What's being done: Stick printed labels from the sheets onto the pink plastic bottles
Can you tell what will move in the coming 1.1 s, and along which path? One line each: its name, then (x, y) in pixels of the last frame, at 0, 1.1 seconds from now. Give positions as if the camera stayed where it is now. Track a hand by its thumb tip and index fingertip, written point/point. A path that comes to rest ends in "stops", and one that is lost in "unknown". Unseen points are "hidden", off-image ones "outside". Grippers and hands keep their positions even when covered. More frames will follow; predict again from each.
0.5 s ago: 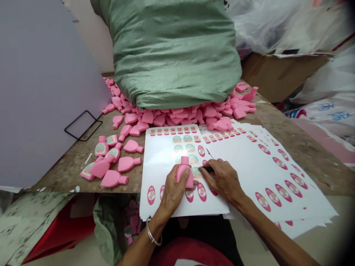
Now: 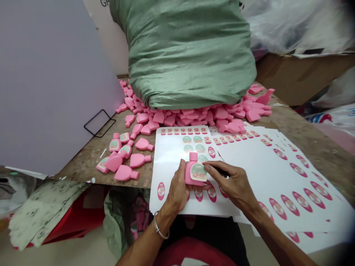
left hand: (185, 158)/(200, 163) (199, 171)/(199, 166)

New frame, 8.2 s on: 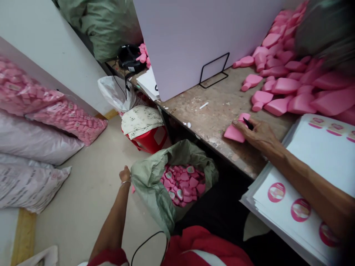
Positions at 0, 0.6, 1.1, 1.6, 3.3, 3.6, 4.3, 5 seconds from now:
pink plastic bottle: (236, 131) (235, 131) (248, 137) outside (337, 204) outside outside outside
small black blade tool: (248, 124) (248, 124) (276, 128) outside hidden outside outside outside
open green sack: (173, 183) (202, 186) (307, 194) stops
right hand: (231, 123)/(237, 129) (233, 121)/(240, 129) (257, 128)/(272, 141) outside outside outside outside outside

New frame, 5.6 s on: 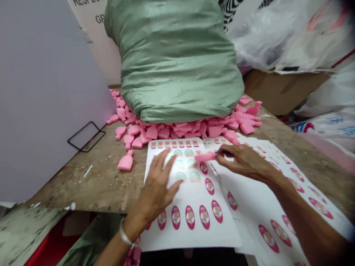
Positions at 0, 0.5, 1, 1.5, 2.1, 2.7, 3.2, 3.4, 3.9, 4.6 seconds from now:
pink plastic bottle: (205, 157) (186, 182) (186, 183) (186, 183) (184, 181) (185, 184) (186, 192) (139, 177) (135, 169) (135, 169)
pink plastic bottle: hidden hidden hidden hidden hidden hidden hidden hidden (198, 167) (174, 187)
small black blade tool: (225, 154) (203, 172) (205, 174) (205, 173) (216, 175) (205, 183) (198, 168) (219, 138) (217, 162) (192, 174)
green sticker label: (194, 177) (194, 177) (194, 177) (195, 178) (196, 179) (186, 187) (188, 195) (143, 180) hidden hidden
left hand: (178, 179)/(177, 158) (192, 174)/(192, 177) (191, 174)/(191, 176) (191, 174)/(191, 177) (173, 169)/(188, 173) (171, 171)/(191, 175) (195, 198)/(194, 186) (143, 176)/(144, 172) (189, 179)/(188, 162) (177, 179)/(178, 182)
right hand: (213, 157)/(217, 159) (204, 172)/(203, 173) (205, 172)/(205, 175) (205, 171)/(205, 175) (202, 172)/(203, 172) (192, 183)/(191, 180) (187, 173)/(189, 162) (210, 140)/(215, 136) (215, 163)/(207, 159) (191, 174)/(192, 177)

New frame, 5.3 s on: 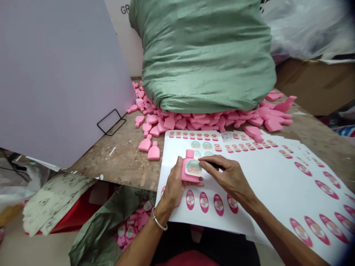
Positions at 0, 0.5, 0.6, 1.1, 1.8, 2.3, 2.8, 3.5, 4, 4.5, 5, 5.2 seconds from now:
pink plastic bottle: (190, 168) (191, 168) (192, 168) (182, 164) (188, 167) (193, 174) (146, 162) stops
small black blade tool: (212, 165) (211, 166) (212, 167) (222, 167) (210, 166) (206, 160) (205, 120) (222, 151) (224, 154) (237, 150) (227, 154) (227, 154)
green sticker label: (209, 155) (209, 155) (209, 155) (209, 155) (209, 155) (209, 155) (209, 155) (209, 155) (212, 156) (214, 149) (205, 154) (204, 154)
left hand: (181, 156)/(195, 161) (181, 156)/(196, 162) (185, 159)/(194, 163) (172, 153)/(186, 158) (176, 154)/(195, 161) (201, 176)/(200, 170) (155, 154)/(148, 142) (208, 148)/(205, 152) (211, 147)/(208, 150) (198, 141)/(207, 148) (195, 142)/(210, 148) (195, 142)/(210, 147)
right hand: (202, 163)/(200, 161) (199, 165)/(196, 163) (199, 166)/(198, 164) (205, 163)/(203, 163) (196, 165)/(193, 163) (192, 167)/(195, 152) (207, 122)/(207, 118) (220, 151)/(221, 151) (218, 153)/(220, 155) (224, 147)/(223, 149) (213, 150)/(210, 149) (212, 151)/(210, 149)

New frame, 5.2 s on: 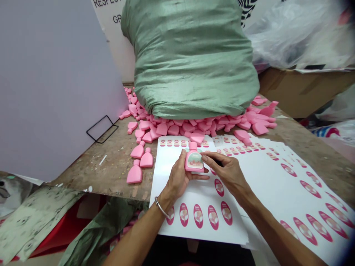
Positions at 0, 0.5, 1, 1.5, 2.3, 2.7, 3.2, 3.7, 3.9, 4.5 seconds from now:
pink plastic bottle: (194, 160) (194, 171) (142, 144) stops
pink plastic bottle: (196, 137) (196, 137) (182, 149) (181, 163) (181, 160) (181, 160) (180, 162) (129, 151) (122, 149) (122, 149)
small black blade tool: (216, 160) (213, 147) (195, 155) (197, 156) (203, 160) (203, 160) (200, 154) (188, 128) (193, 127) (208, 148)
green sticker label: (195, 160) (195, 171) hidden hidden hidden hidden hidden hidden hidden hidden
green sticker label: (189, 160) (189, 160) (189, 160) (189, 160) (184, 161) (183, 161) (181, 164) (135, 152) (120, 149) (120, 149)
left hand: (185, 149)/(200, 154) (201, 172)/(201, 166) (184, 149)/(183, 151) (186, 156)/(185, 158) (172, 150)/(186, 154) (173, 148)/(189, 155) (192, 168)/(190, 160) (151, 156)/(142, 140) (170, 152)/(172, 153) (197, 144)/(195, 150)
right hand: (203, 158)/(200, 155) (200, 151)/(204, 140) (186, 158)/(192, 149) (196, 156)/(198, 158) (191, 158)/(188, 156) (190, 158)/(188, 157) (182, 163)/(188, 151) (189, 131)/(190, 128) (191, 129)/(193, 131) (207, 147)/(209, 149)

